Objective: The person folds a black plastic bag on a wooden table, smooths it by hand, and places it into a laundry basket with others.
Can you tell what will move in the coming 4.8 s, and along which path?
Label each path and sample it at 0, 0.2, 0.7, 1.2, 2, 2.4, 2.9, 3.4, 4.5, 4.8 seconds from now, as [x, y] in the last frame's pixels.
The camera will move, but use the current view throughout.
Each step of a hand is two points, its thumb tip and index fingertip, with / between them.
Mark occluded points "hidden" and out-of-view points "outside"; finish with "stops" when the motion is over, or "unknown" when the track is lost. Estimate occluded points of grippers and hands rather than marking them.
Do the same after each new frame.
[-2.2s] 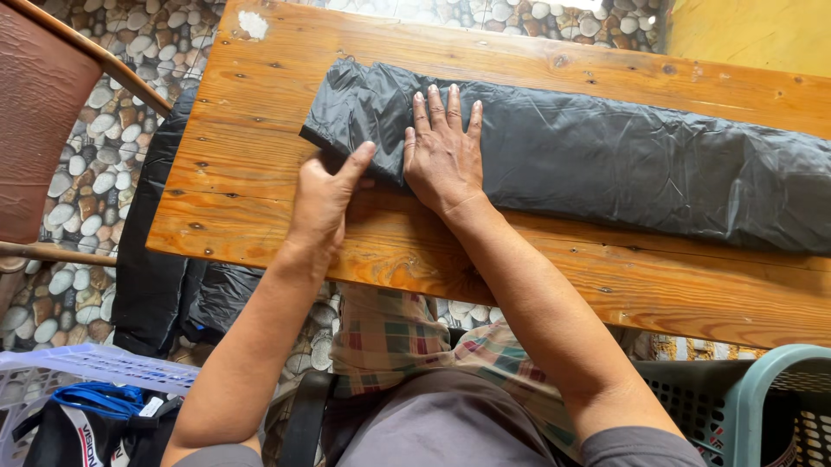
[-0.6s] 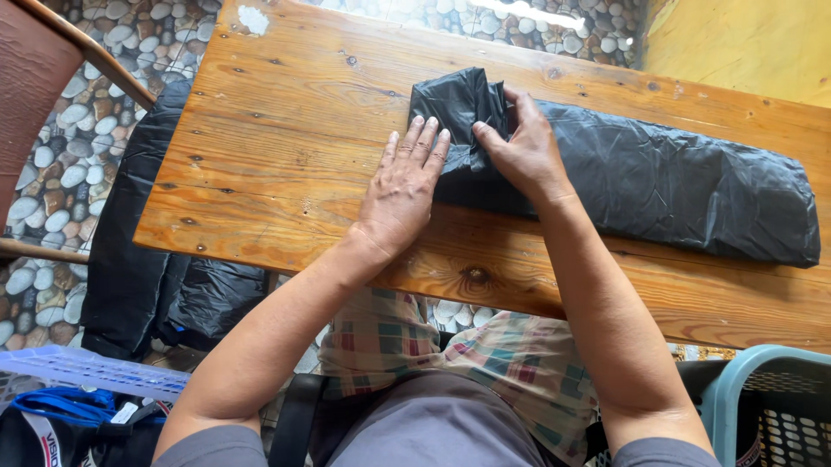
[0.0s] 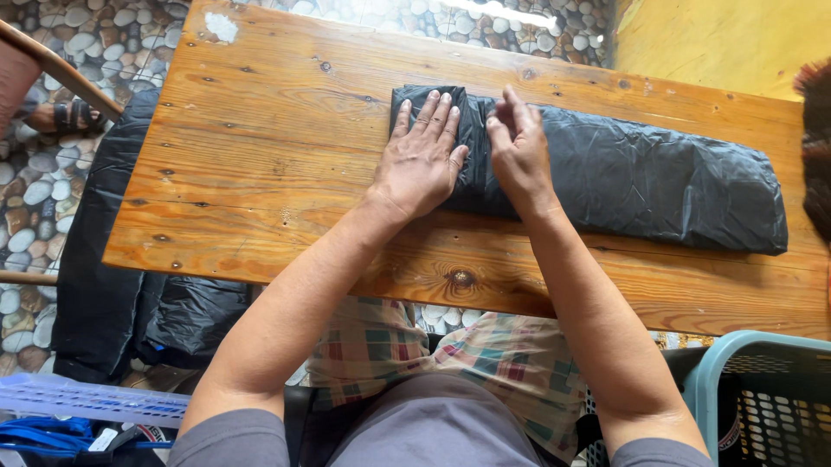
black plastic bag: [587, 169] [587, 167] [587, 169] [594, 171] [603, 168] [611, 170] [617, 172] [621, 168] [615, 170] [609, 170]
left hand: [470, 157]/[457, 119] [469, 164]/[457, 123] [454, 176]/[460, 124] [419, 158]/[380, 144] [472, 167]/[423, 117] [474, 172]/[448, 113] [510, 199]/[503, 122] [485, 210]/[507, 146] [505, 115]/[477, 132] [488, 119]/[452, 124]
right hand: [490, 128]/[501, 96] [475, 119]/[484, 81] [438, 128]/[442, 99] [431, 139]/[440, 103] [498, 118]/[480, 84] [486, 118]/[478, 90] [526, 119]/[537, 105] [538, 146]/[558, 111] [545, 165]/[554, 123] [531, 169]/[540, 126]

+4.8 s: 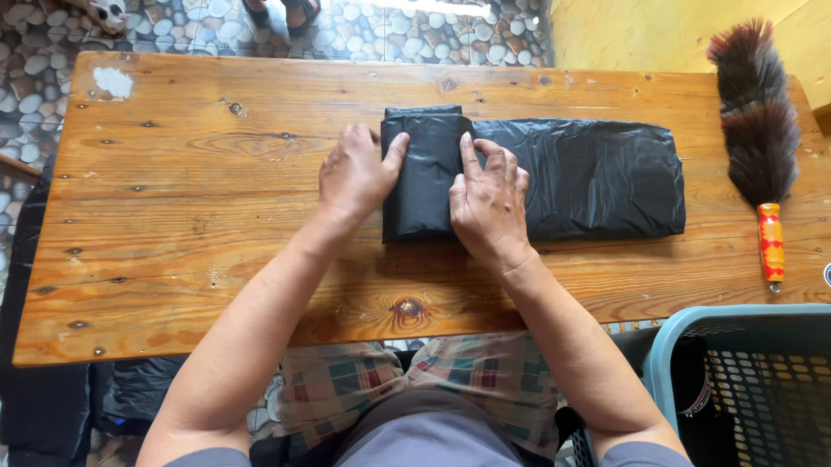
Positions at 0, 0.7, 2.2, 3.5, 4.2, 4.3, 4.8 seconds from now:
black plastic bag: [535, 178] [539, 177] [518, 173] [547, 165] [472, 165] stops
left hand: [409, 144]/[377, 150] [461, 183]/[443, 142] [486, 201]/[479, 167] [485, 200]/[479, 165] [488, 241]/[470, 168] [469, 255]/[470, 170] [461, 237]/[468, 147]
right hand: [461, 187]/[463, 143] [461, 190]/[465, 150] [657, 262]/[637, 259] [567, 208]/[606, 190] [512, 216]/[502, 153] [516, 216]/[503, 154] [490, 239]/[479, 175]

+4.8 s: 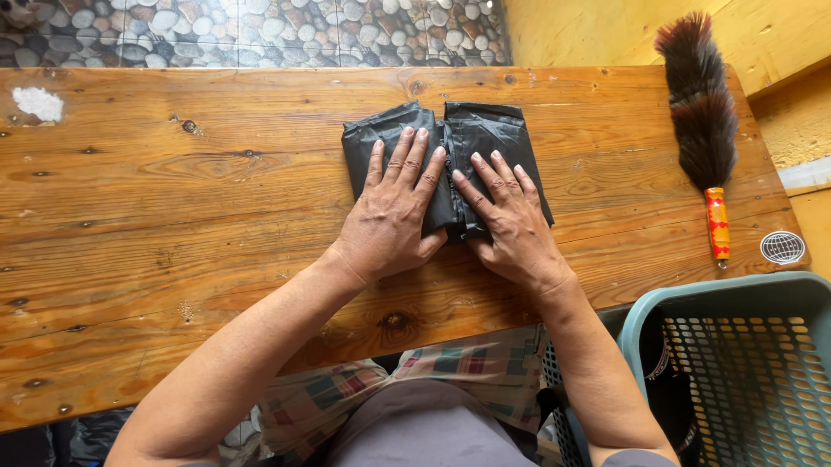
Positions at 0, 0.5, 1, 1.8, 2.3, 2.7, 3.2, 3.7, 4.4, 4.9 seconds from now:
left hand: [441, 246]/[443, 158] [449, 260]/[449, 174] [450, 260]/[447, 176] [454, 258]/[448, 172] [453, 259]/[449, 170] [453, 254]/[450, 170] [454, 256]/[461, 189] [455, 255]/[457, 186] stops
right hand: [468, 243]/[454, 183] [477, 233]/[461, 182] [448, 193]/[446, 155] [542, 204]/[568, 166] [533, 237]/[529, 182] [549, 227]/[536, 182] [551, 237]/[537, 185] [461, 198]/[461, 160] [476, 190]/[476, 150] [477, 159]/[488, 126]

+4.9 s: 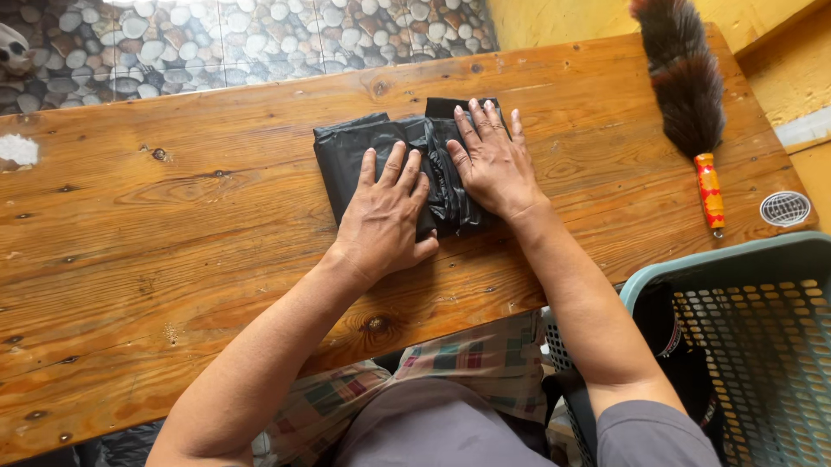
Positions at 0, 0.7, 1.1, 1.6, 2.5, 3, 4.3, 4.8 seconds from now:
black plastic bag: [426, 171] [425, 164] [428, 159] [428, 158] [376, 167] [365, 179] [384, 213] [383, 213]
left hand: [435, 250]/[423, 185] [433, 252]/[446, 175] [432, 250]/[439, 176] [432, 251]/[427, 180] [349, 144]/[372, 144] [356, 174]/[307, 161] [399, 237]/[356, 185] [397, 237]/[361, 192]
right hand: [448, 153]/[456, 118] [499, 180]/[531, 157] [513, 168]/[524, 162] [446, 206]/[476, 175] [403, 243]/[390, 189] [402, 257]/[399, 178] [374, 198]/[395, 133] [381, 200]/[403, 164]

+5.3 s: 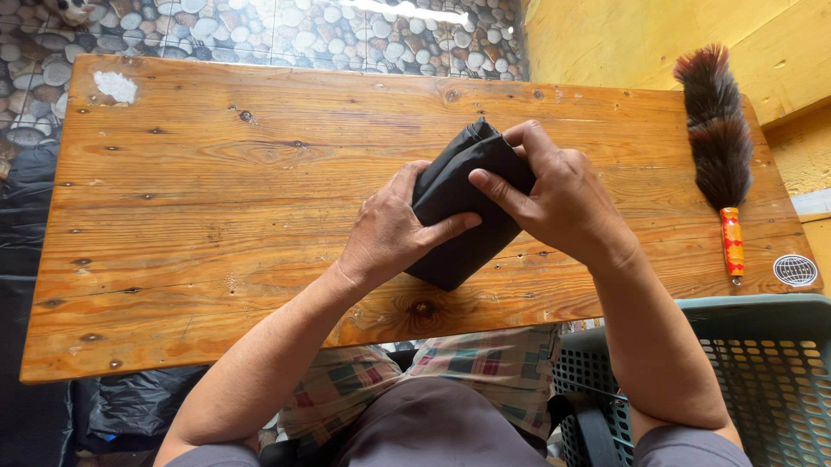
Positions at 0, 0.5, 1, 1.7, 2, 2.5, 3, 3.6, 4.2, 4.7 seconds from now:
black plastic bag: [465, 205] [460, 210] [433, 220] [432, 226] [434, 226] [432, 196] [433, 193] [446, 198] [429, 206] [427, 211]
left hand: [475, 227]/[439, 179] [475, 231]/[438, 187] [451, 207]/[425, 165] [433, 202]/[418, 176] [437, 202]/[419, 176] [410, 154]/[382, 147] [424, 150]/[404, 159] [431, 194]/[401, 211] [402, 149]/[396, 170] [398, 161]/[396, 179]
right hand: [479, 188]/[505, 161] [476, 169]/[514, 187] [437, 160]/[437, 173] [426, 161]/[440, 179] [426, 160]/[441, 179] [454, 137]/[465, 156] [447, 138]/[441, 106] [439, 144]/[450, 161] [417, 157]/[432, 170] [410, 159]/[424, 163]

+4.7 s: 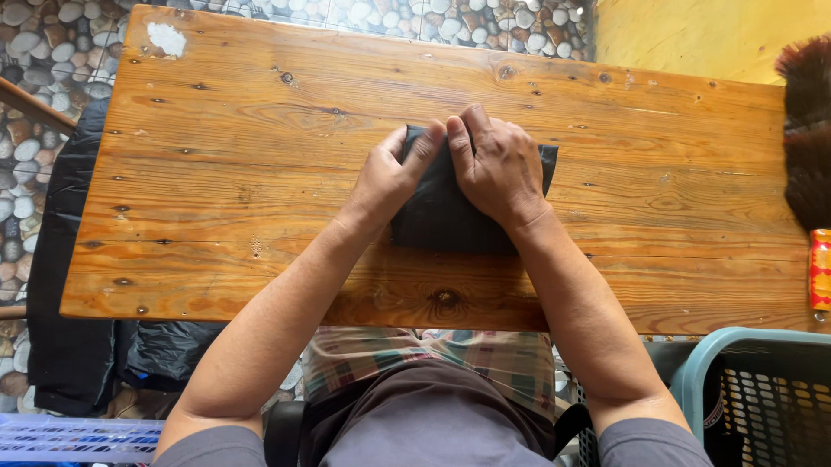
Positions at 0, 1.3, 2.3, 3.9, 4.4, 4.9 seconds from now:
black plastic bag: [464, 195] [462, 199] [405, 196] hidden hidden [424, 172]
left hand: [439, 136]/[435, 157] [475, 205]/[423, 136] [381, 191]/[300, 136] outside outside outside
right hand: [452, 135]/[466, 141] [426, 128]/[454, 152] [336, 145]/[368, 154] unknown

